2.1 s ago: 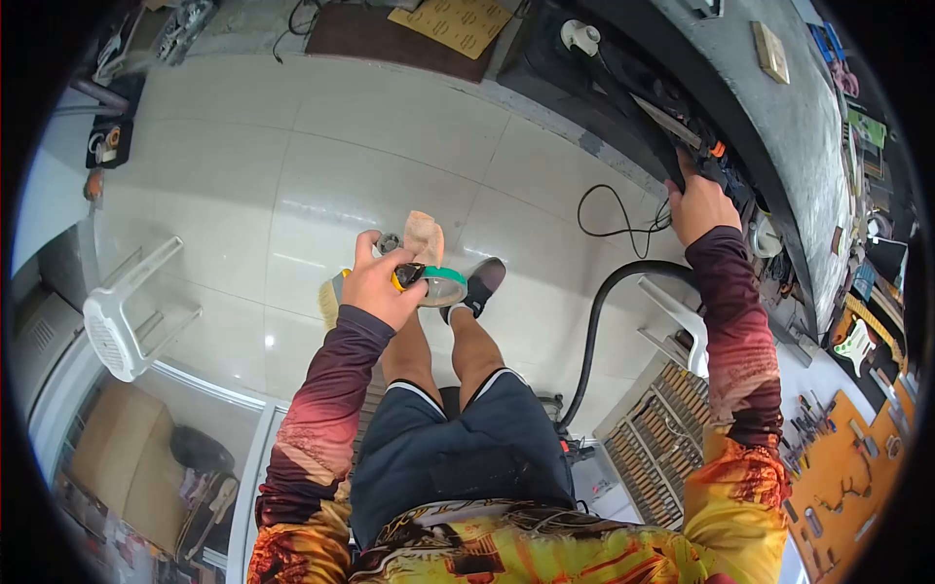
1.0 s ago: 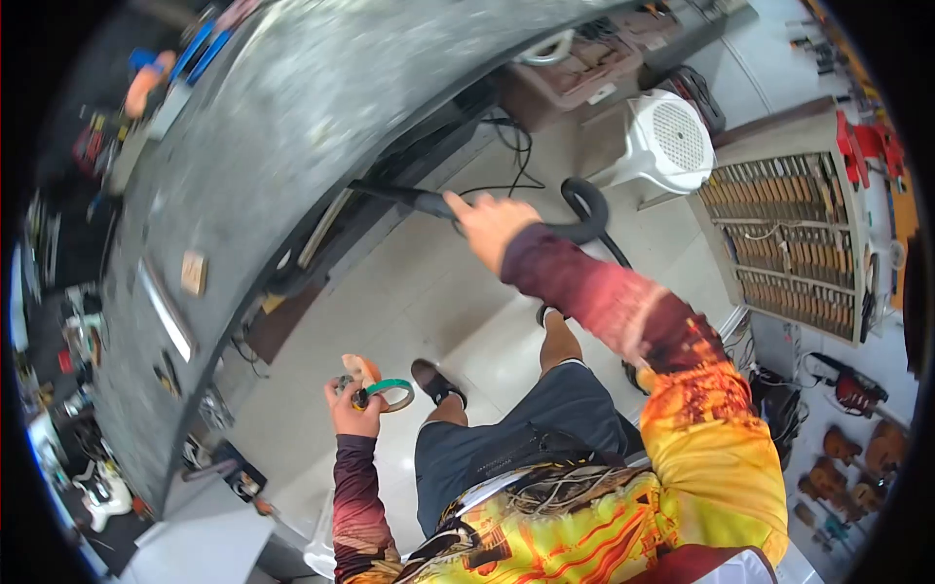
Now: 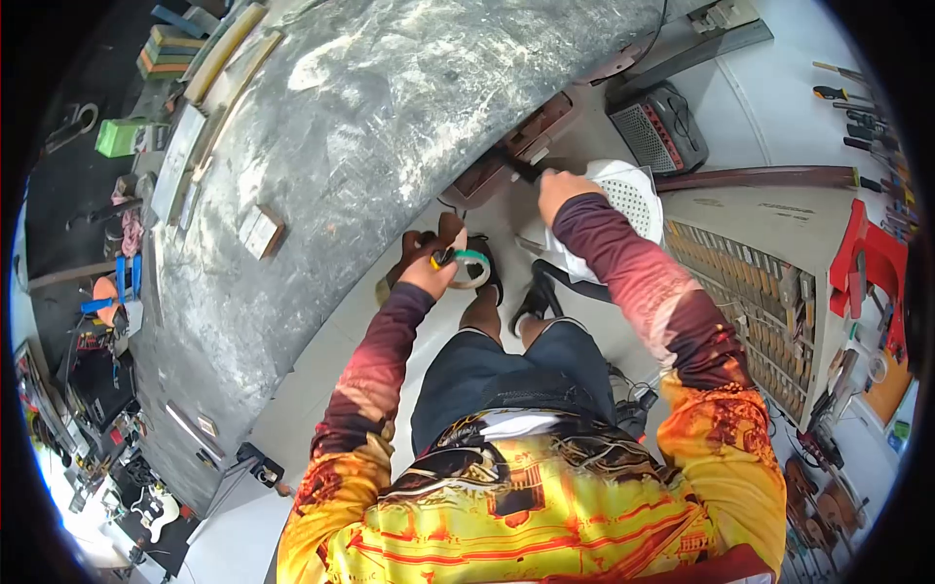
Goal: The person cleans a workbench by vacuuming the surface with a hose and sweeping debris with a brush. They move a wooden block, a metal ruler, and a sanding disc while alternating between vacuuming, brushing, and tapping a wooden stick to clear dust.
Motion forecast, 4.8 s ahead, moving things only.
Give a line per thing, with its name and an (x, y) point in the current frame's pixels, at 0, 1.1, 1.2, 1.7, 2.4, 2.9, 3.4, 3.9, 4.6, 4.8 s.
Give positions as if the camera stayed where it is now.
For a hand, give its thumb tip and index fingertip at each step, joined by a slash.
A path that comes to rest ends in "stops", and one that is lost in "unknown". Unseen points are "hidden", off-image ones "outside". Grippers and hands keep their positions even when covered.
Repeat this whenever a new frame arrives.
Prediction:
black vacuum hose with nozzle: (523, 168) (591, 128) (628, 114) (631, 110) (650, 82) (673, 63) (701, 48) (693, 38) (614, 44) (623, 46)
bunch of green tape roll, brush and sanding disc: (451, 255) (537, 243) (542, 248) (523, 274) (549, 243) (592, 226) (577, 238) (583, 233) (573, 256) (571, 268)
left hand: (450, 260)/(445, 240) (536, 249)/(523, 229) (541, 256)/(529, 233) (529, 283)/(511, 259) (553, 252)/(539, 227) (592, 233)/(580, 212) (581, 246)/(566, 223) (585, 237)/(571, 220) (576, 257)/(563, 240) (575, 275)/(562, 250)
right hand: (552, 184)/(555, 182) (621, 139)/(615, 136) (652, 125)/(648, 124) (655, 125)/(647, 126) (671, 97)/(665, 98) (694, 84)/(689, 82) (720, 58)/(715, 58) (699, 54)/(693, 54) (627, 66)/(622, 62) (641, 64)/(636, 66)

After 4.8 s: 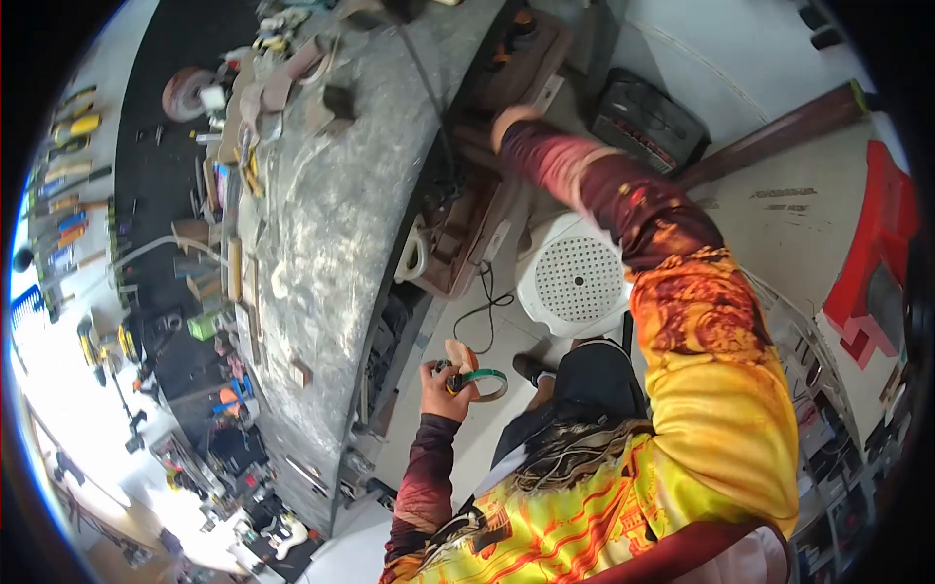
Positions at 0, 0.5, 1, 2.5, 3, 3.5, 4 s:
black vacuum hose with nozzle: (479, 118) (506, 217) (454, 278) (410, 330) (428, 273) (454, 246) (437, 279)
bunch of green tape roll, brush and sanding disc: (466, 377) (460, 388) (423, 433) (402, 448) (409, 454) (424, 465) (425, 466)
left hand: (469, 381)/(456, 365) (462, 396)/(450, 379) (425, 442)/(414, 425) (404, 456)/(395, 445) (413, 462)/(403, 450) (428, 472)/(416, 460) (429, 474)/(418, 463)
right hand: (505, 127)/(511, 123) (530, 242)/(535, 219) (473, 296)/(482, 282) (426, 337)/(429, 322) (445, 278)/(453, 267) (476, 261)/(478, 243) (462, 294)/(463, 277)

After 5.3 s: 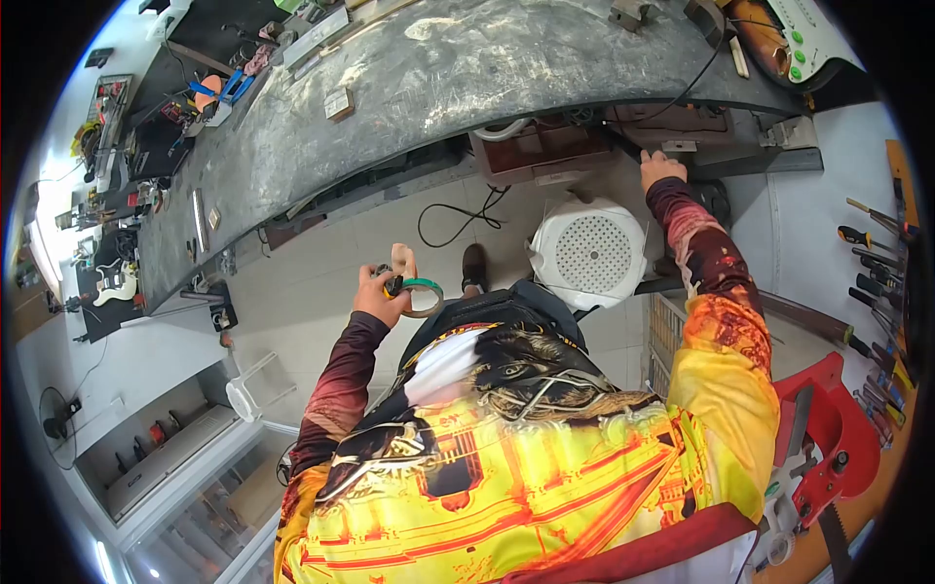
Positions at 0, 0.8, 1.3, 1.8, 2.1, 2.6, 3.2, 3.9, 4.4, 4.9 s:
black vacuum hose with nozzle: (625, 145) (577, 192) (500, 199) (439, 182) (413, 176) (511, 168) (580, 141) (618, 156) (791, 135) (795, 104)
bunch of green tape roll, brush and sanding disc: (405, 280) (414, 264) (350, 255) (317, 256) (317, 266) (334, 259) (380, 221) (387, 172) (306, 133) (417, 69)
left hand: (406, 288)/(395, 271) (416, 271)/(404, 253) (347, 265)/(344, 247) (313, 263)/(314, 246) (312, 268)/(313, 252) (329, 265)/(331, 248) (377, 230)/(375, 212) (384, 182)/(386, 158) (305, 141)/(306, 124) (407, 79)/(416, 54)
right hand: (648, 163)/(648, 149) (582, 217)/(593, 208) (514, 217)/(526, 213) (451, 192)/(465, 192) (426, 183)/(438, 180) (525, 186)/(536, 180) (593, 151)/(599, 154) (657, 223)/(675, 182) (796, 170)/(813, 174) (808, 125)/(819, 130)

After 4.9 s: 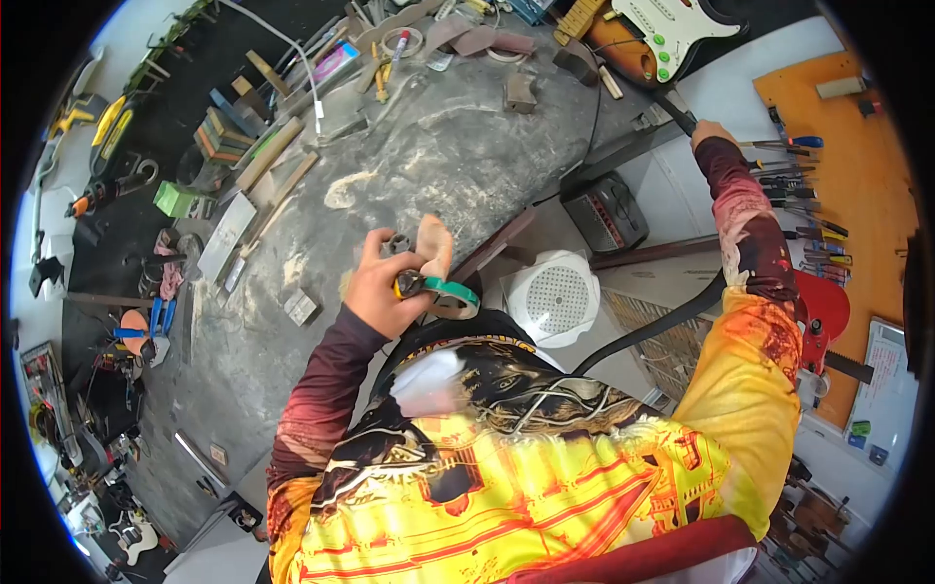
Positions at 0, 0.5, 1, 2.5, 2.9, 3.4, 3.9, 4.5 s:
black vacuum hose with nozzle: (679, 117) (656, 154) (688, 125) (680, 142) (709, 111) (674, 147) (641, 180) (561, 240)
bunch of green tape roll, brush and sanding disc: (427, 277) (423, 292) (403, 284) (401, 294) (439, 269) (440, 271) (386, 306) (368, 323)
left hand: (422, 290)/(418, 262) (417, 304)/(418, 276) (402, 298)/(397, 274) (402, 306)/(392, 283) (438, 281)/(430, 258) (439, 284)/(433, 261) (388, 319)/(380, 295) (369, 335)/(362, 313)
right hand: (696, 132)/(704, 127) (682, 181)/(685, 161) (711, 155)/(715, 141) (720, 162)/(715, 144) (737, 130)/(735, 117) (715, 170)/(710, 151) (688, 202)/(684, 179) (613, 275)/(611, 239)

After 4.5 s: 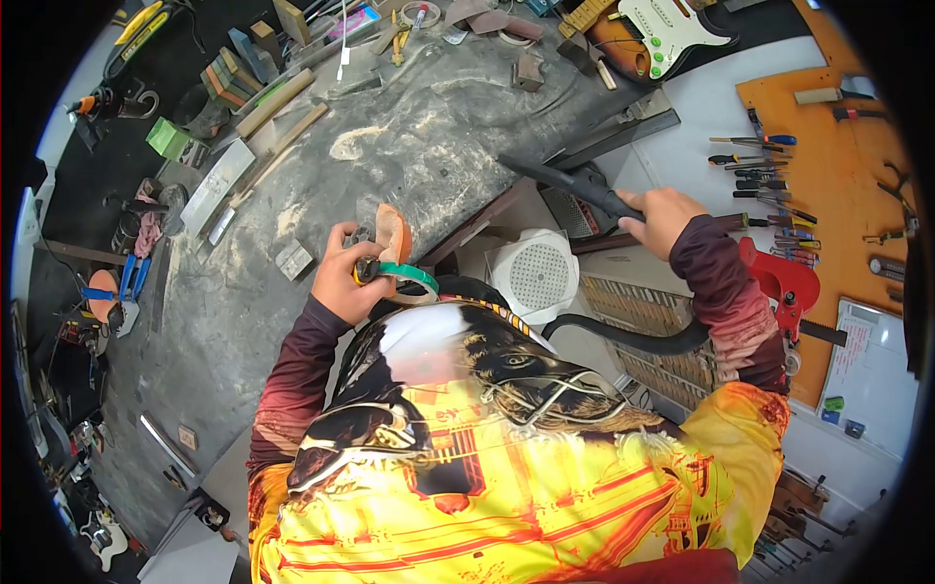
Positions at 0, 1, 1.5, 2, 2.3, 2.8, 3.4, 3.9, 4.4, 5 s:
black vacuum hose with nozzle: (581, 190) (495, 275) (465, 285) (459, 293) (413, 323) (535, 207) (651, 125) (657, 93) (673, 103) (651, 93)
bunch of green tape roll, brush and sanding disc: (386, 263) (338, 283) (328, 302) (303, 326) (303, 323) (293, 327) (379, 229) (402, 216) (397, 217) (394, 219)
left hand: (385, 276)/(379, 252) (335, 292)/(329, 271) (328, 312)/(322, 288) (303, 335)/(298, 313) (303, 332)/(297, 312) (296, 336)/(286, 317) (380, 238)/(374, 220) (403, 225)/(395, 207) (400, 226)/(391, 209) (394, 228)/(386, 211)
right hand: (630, 221)/(624, 192) (555, 321)/(556, 286) (511, 344)/(520, 306) (504, 348)/(514, 309) (465, 370)/(473, 330) (579, 246)/(586, 218) (680, 146)/(691, 146) (681, 106)/(693, 103) (700, 120)/(709, 115) (678, 108)/(687, 102)

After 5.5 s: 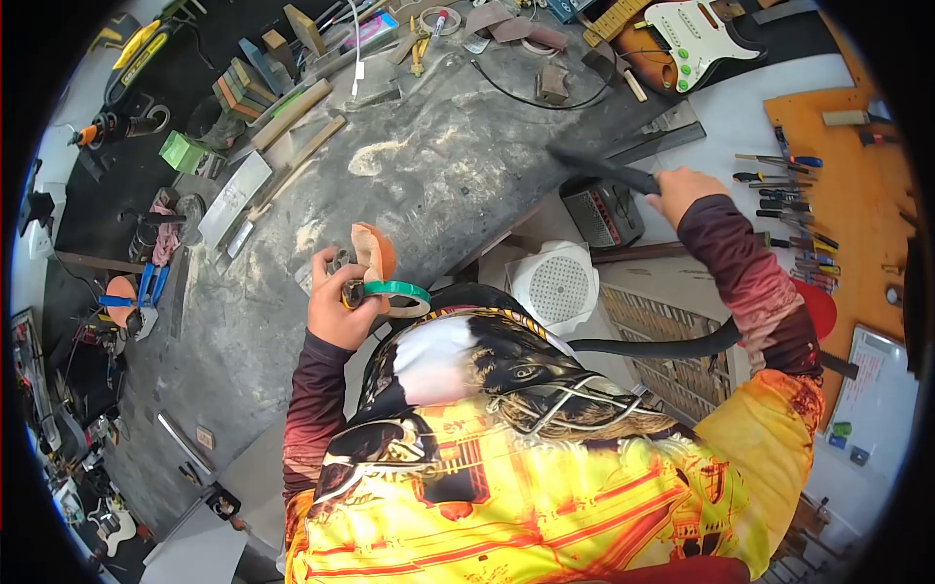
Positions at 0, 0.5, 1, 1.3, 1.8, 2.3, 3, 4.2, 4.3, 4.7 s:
black vacuum hose with nozzle: (614, 172) (650, 163) (650, 119) (640, 106) (519, 239) (602, 158) (469, 250) (446, 304) (465, 272) (353, 390)
bunch of green tape roll, brush and sanding disc: (371, 283) (355, 292) (358, 283) (357, 288) (321, 328) (309, 354) (277, 387) (256, 397) (254, 396) (261, 402)
left hand: (375, 291)/(365, 272) (356, 301)/(347, 282) (362, 292)/(352, 273) (360, 295)/(351, 278) (321, 333)/(313, 317) (311, 359)/(301, 345) (278, 393)/(269, 377) (257, 404)/(250, 387) (255, 403)/(248, 387) (261, 407)/(255, 392)
right hand: (653, 196)/(667, 185) (677, 186)/(691, 179) (679, 138)/(692, 131) (671, 122)/(677, 114) (565, 260)/(579, 232) (637, 178)/(652, 159) (509, 273)/(527, 240) (475, 337)/(502, 302) (491, 311)/(521, 281) (379, 426)/(394, 406)

